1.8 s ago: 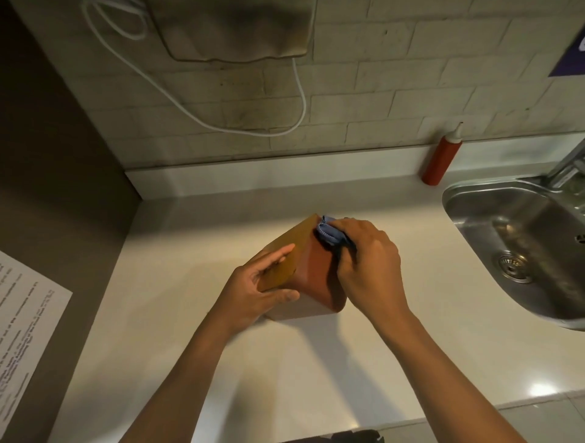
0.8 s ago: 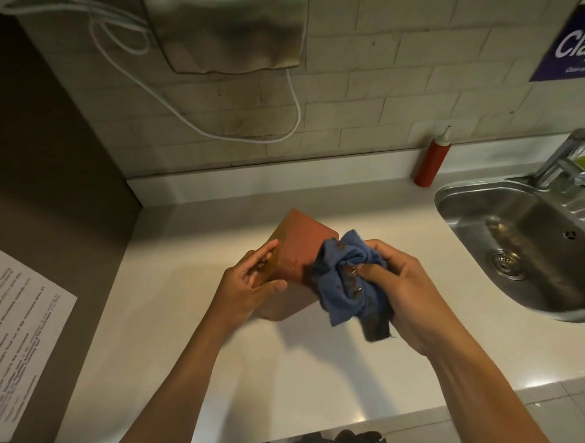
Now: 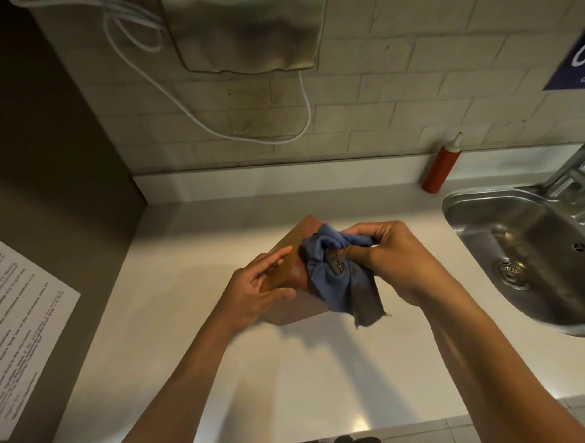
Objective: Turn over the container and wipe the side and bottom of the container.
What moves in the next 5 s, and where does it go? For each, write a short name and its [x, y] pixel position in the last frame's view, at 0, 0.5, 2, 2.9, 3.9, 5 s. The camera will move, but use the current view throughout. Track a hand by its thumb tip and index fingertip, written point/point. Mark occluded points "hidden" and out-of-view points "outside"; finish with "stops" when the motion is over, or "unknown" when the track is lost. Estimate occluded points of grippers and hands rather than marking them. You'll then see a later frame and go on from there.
reddish-brown tissue box with yellow lid: [298, 272] [293, 271] [298, 269] [312, 264] [301, 259] [245, 217]
blue cleaning cloth: [340, 271] [337, 241] [320, 234] [319, 214] [334, 251] [318, 275]
left hand: [300, 290]/[292, 248] [295, 288]/[285, 246] [296, 284]/[288, 246] [301, 282]/[294, 244] [295, 257]/[291, 227] [177, 215]/[206, 199]
right hand: [343, 251]/[332, 242] [351, 225]/[340, 207] [323, 252]/[317, 239] [326, 207]/[311, 205] [341, 275]/[327, 259] [329, 249]/[324, 235]

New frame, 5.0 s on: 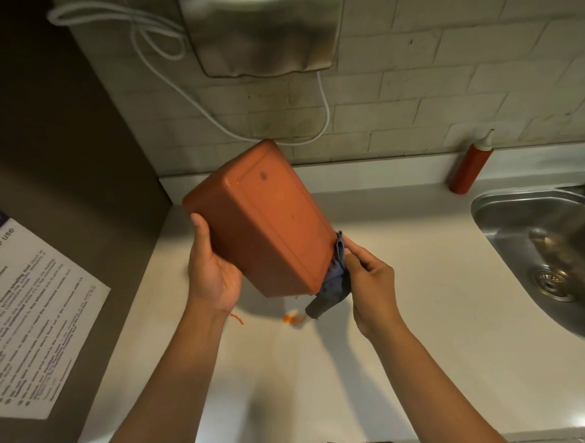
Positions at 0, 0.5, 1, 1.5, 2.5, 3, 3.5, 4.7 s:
reddish-brown tissue box with yellow lid: [261, 219] [271, 205] [260, 213] [253, 225] [251, 229] [257, 239] [265, 251] [284, 255]
blue cleaning cloth: [333, 279] [317, 301] [310, 301] [317, 250] [330, 234] [324, 275] [337, 296] [320, 247]
left hand: [194, 217]/[223, 202] [237, 200]/[241, 186] [224, 175]/[236, 181] [198, 202]/[224, 215] [221, 243]/[238, 232] unknown
right hand: [345, 253]/[339, 238] [331, 274]/[321, 258] [326, 277]/[314, 261] [329, 237]/[315, 223] [347, 233]/[335, 214] [335, 243]/[318, 232] [338, 254]/[309, 249] [314, 274]/[312, 256]

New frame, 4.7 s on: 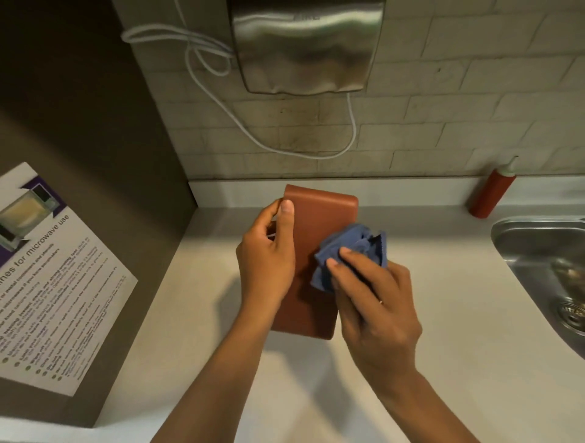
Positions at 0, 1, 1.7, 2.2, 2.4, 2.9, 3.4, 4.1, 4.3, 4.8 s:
reddish-brown tissue box with yellow lid: [311, 258] [307, 263] [295, 267] [298, 278] [302, 279] [297, 253] [245, 236] [256, 254] [256, 246] [227, 231]
blue cleaning cloth: [347, 253] [351, 228] [315, 232] [329, 207] [328, 217] [312, 246] [340, 287] [268, 253] [273, 268] [305, 296]
left hand: [283, 200]/[288, 203] [309, 277]/[295, 243] [271, 253]/[274, 232] [278, 231]/[284, 221] [291, 228]/[296, 221] [280, 201]/[277, 203] [186, 193]/[214, 208] [250, 208]/[220, 207] [252, 212]/[214, 203] [176, 213]/[189, 220]
right hand: [340, 278]/[340, 261] [350, 223]/[338, 213] [325, 241]/[308, 236] [336, 207]/[317, 206] [341, 217]/[319, 216] [306, 281]/[295, 260] [348, 282]/[328, 276] [272, 265]/[268, 247] [272, 292]/[266, 270] [321, 275]/[310, 262]

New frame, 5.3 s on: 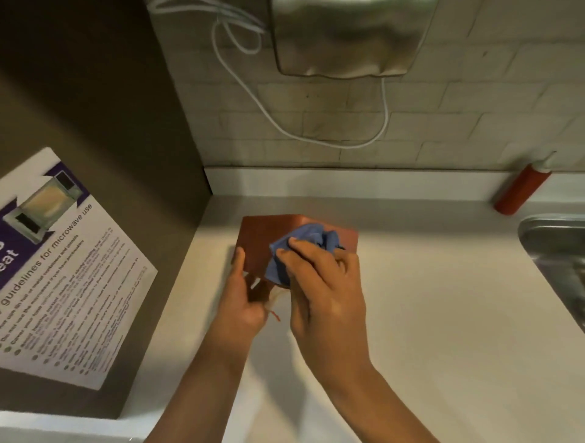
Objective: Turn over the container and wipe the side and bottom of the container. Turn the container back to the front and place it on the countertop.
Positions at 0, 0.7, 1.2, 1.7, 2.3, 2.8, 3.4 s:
reddish-brown tissue box with yellow lid: [283, 247] [275, 248] [265, 242] [278, 268] [289, 252] [303, 282] [310, 293]
blue cleaning cloth: [297, 248] [319, 253] [318, 297] [334, 244] [376, 319] [388, 339] [392, 334]
left hand: [244, 247]/[265, 252] [225, 239]/[243, 244] [202, 226]/[235, 227] [228, 231]/[257, 238] [322, 270]/[329, 216] [345, 309]/[350, 268] [350, 322]/[356, 285]
right hand: [294, 271]/[290, 250] [322, 270]/[318, 248] [337, 262]/[326, 246] [345, 245]/[336, 232] [398, 300]/[391, 288] [411, 320]/[402, 308] [409, 308]/[401, 299]

